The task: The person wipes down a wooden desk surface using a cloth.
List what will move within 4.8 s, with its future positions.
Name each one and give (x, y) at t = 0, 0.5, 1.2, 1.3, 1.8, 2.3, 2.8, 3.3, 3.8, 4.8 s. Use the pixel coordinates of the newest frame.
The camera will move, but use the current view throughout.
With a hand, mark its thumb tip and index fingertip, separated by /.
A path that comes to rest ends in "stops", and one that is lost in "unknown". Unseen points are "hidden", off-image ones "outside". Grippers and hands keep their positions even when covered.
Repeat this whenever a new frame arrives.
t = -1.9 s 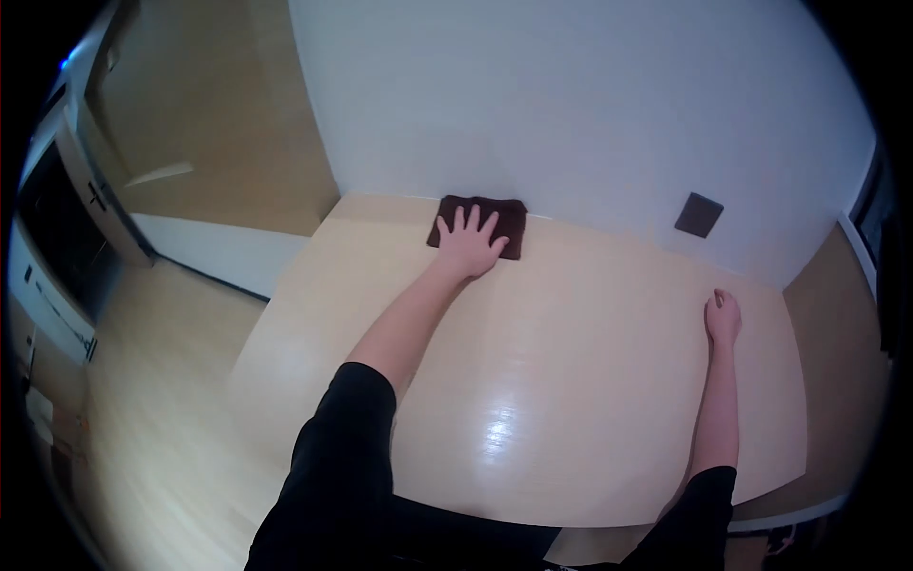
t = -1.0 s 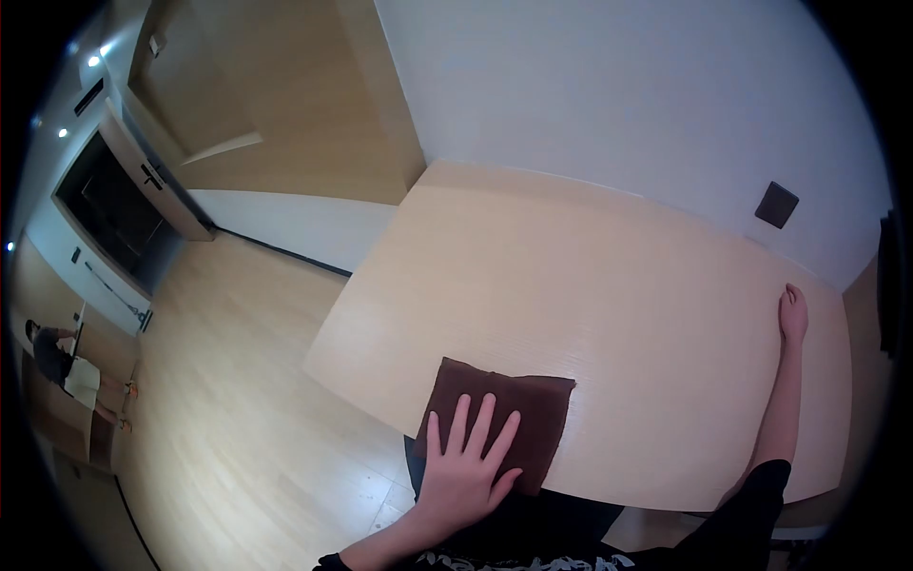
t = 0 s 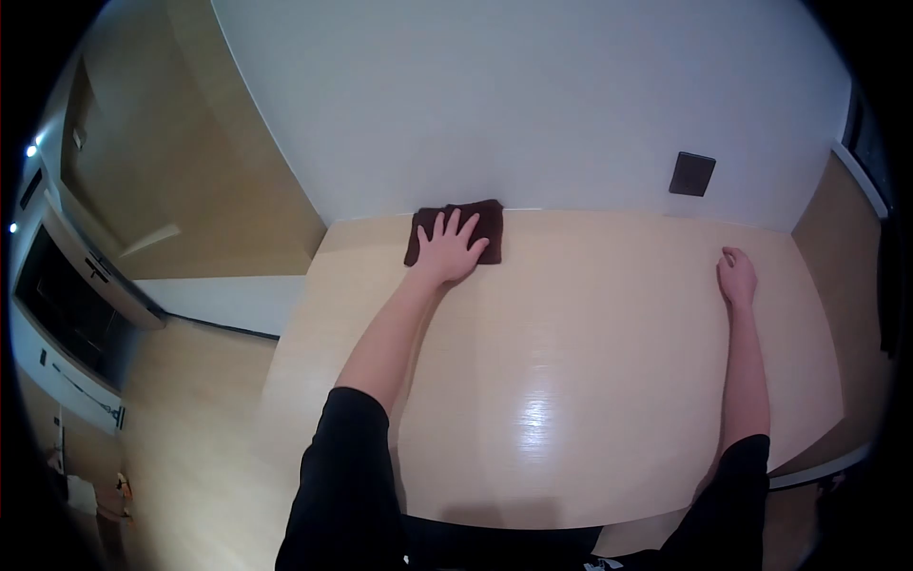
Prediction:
folded brown cloth: (456, 234) (439, 316) (373, 461) (373, 451) (407, 283) (415, 236) (364, 379) (343, 453) (375, 297) (350, 331)
left hand: (484, 242)/(471, 214) (461, 337)/(461, 294) (410, 484)/(391, 435) (410, 476)/(395, 424) (437, 289)/(423, 255) (445, 238)/(429, 211) (392, 402)/(385, 354) (377, 480)/(361, 427) (402, 305)/(387, 265) (373, 346)/(362, 303)

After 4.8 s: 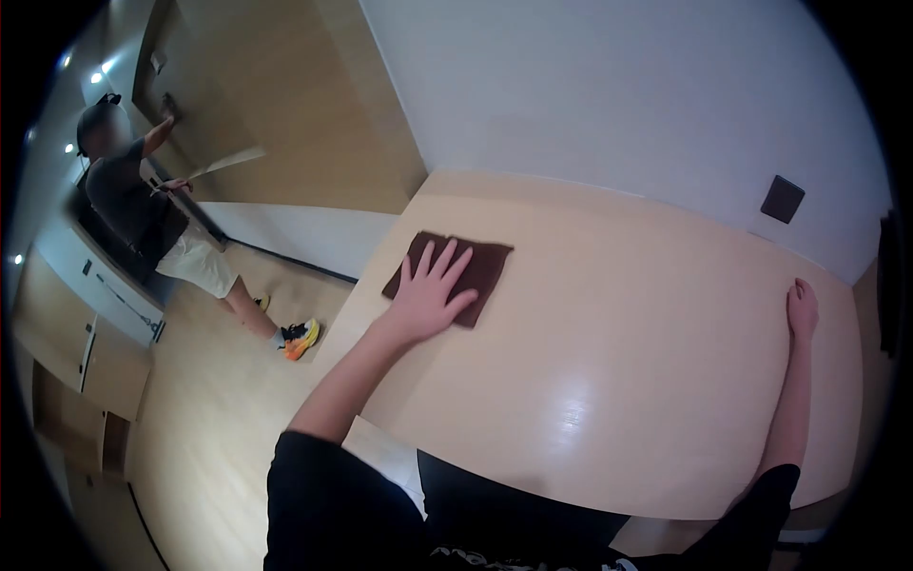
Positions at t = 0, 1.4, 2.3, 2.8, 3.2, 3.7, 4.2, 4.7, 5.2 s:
folded brown cloth: (448, 277) (465, 202) (381, 353) (360, 387) (392, 306) (450, 192) (449, 232) (415, 423) (452, 347)
left hand: (469, 296)/(465, 251) (488, 210)/(481, 181) (397, 380)/(393, 328) (370, 421)/(363, 373) (408, 326)/(411, 277) (478, 192)/(454, 168) (475, 243)/(458, 206) (427, 465)/(421, 410) (468, 364)/(470, 306)

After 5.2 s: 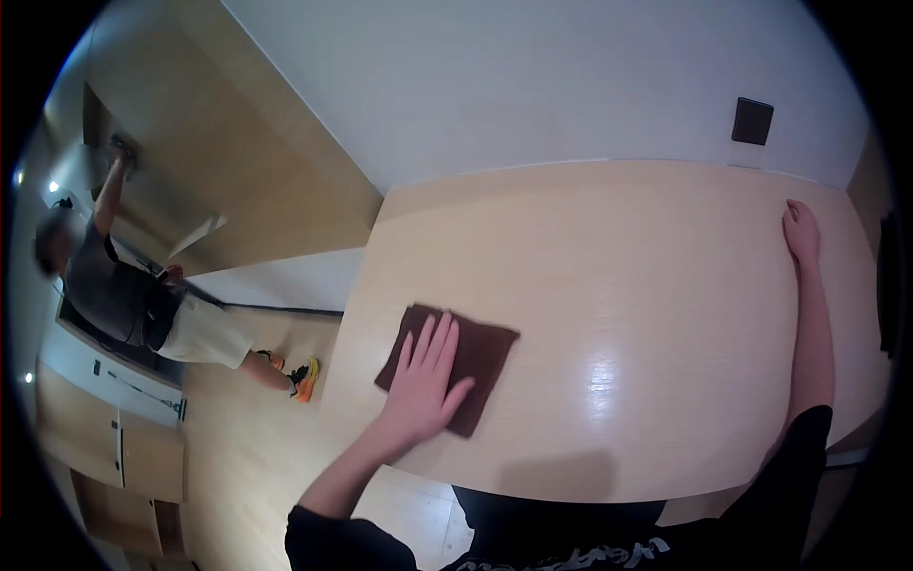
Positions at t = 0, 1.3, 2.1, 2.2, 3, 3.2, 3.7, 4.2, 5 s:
folded brown cloth: (448, 367) (481, 270) (527, 449) (516, 451) (533, 214) (532, 201) (546, 310) (577, 465) (581, 212)
left hand: (466, 381)/(452, 324) (511, 276)/(501, 235) (543, 450)/(539, 401) (498, 344)/(490, 321) (430, 266)/(427, 252) stops
right hand: (789, 210)/(791, 200) (787, 209)/(789, 201) (741, 214)/(744, 178) (641, 296)/(636, 245) (503, 227)/(497, 192) (502, 210)/(498, 178) (519, 340)/(502, 288) (541, 520)/(519, 474) (561, 226)/(547, 201)

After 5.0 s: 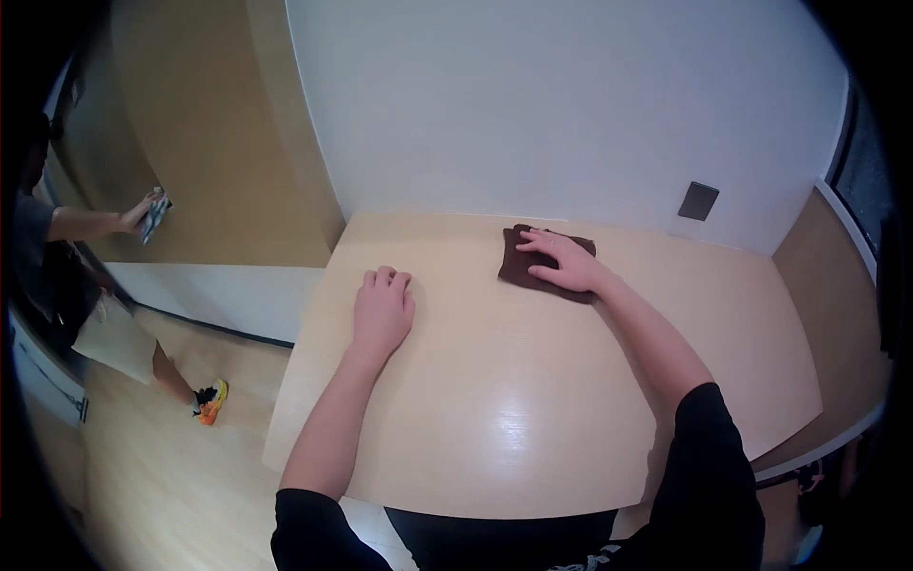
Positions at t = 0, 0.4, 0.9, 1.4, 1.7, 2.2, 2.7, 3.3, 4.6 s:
folded brown cloth: (548, 263) (543, 246) (551, 374) (567, 478) (572, 334) (563, 286) (554, 241) (567, 348) (554, 287)
right hand: (533, 272)/(521, 249) (528, 250)/(519, 228) (542, 411)/(520, 365) (562, 516)/(531, 486) (564, 342)/(542, 318) (549, 288)/(557, 267) (550, 234)/(543, 225) (560, 362)/(552, 324) (540, 289)/(547, 257)

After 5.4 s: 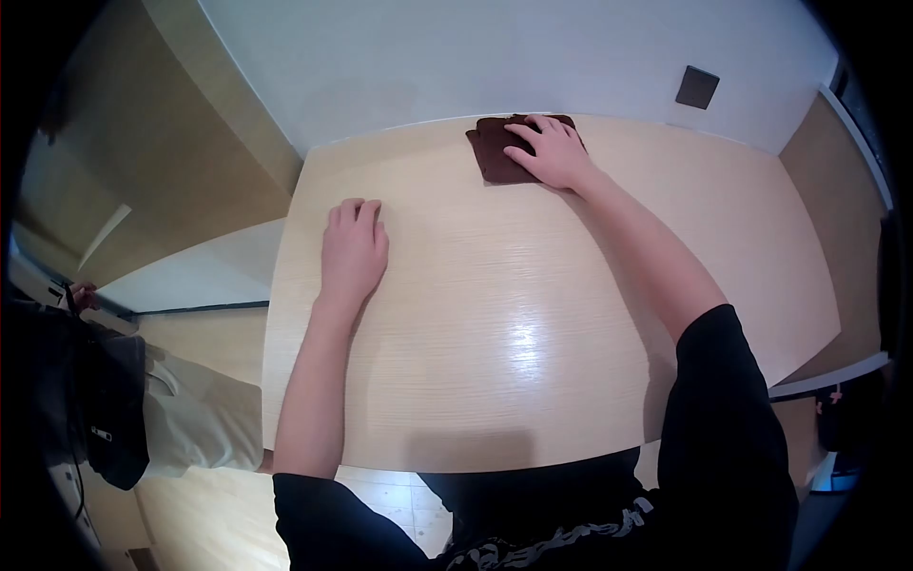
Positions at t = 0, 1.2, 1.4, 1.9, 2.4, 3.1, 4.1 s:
folded brown cloth: (526, 148) (539, 344) (552, 424) (540, 413) (487, 187) (487, 181) (595, 230)
left hand: (376, 226)/(375, 206) (379, 231)/(376, 212) (378, 231)/(375, 212) (380, 228)/(376, 209) (376, 229)/(373, 210) (378, 228)/(375, 210) (371, 199)/(353, 189)
right hand: (509, 150)/(511, 125) (529, 377)/(506, 328) (537, 479)/(523, 429) (528, 467)/(515, 405) (464, 209)/(466, 166) (465, 203)/(466, 162) (591, 265)/(575, 215)

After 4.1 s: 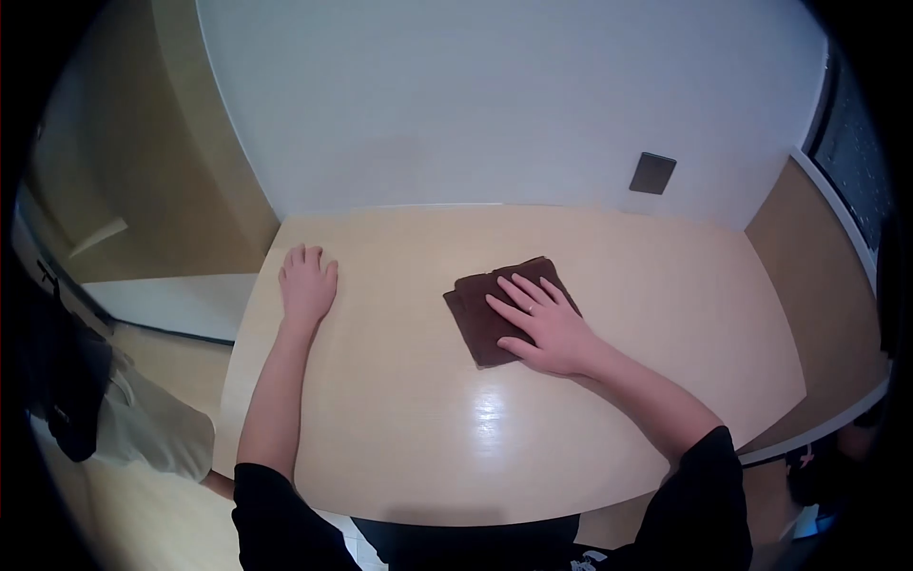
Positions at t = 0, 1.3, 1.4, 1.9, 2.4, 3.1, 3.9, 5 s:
folded brown cloth: (511, 311) (647, 253) (652, 251) (511, 310) (395, 401) (713, 279) (371, 381) (722, 299)
right hand: (503, 342)/(494, 297) (636, 256)/(652, 236) (637, 255)/(650, 235) (507, 339)/(480, 305) (400, 445)/(357, 419) (697, 267)/(709, 257) (361, 420)/(335, 380) (708, 294)/(713, 273)

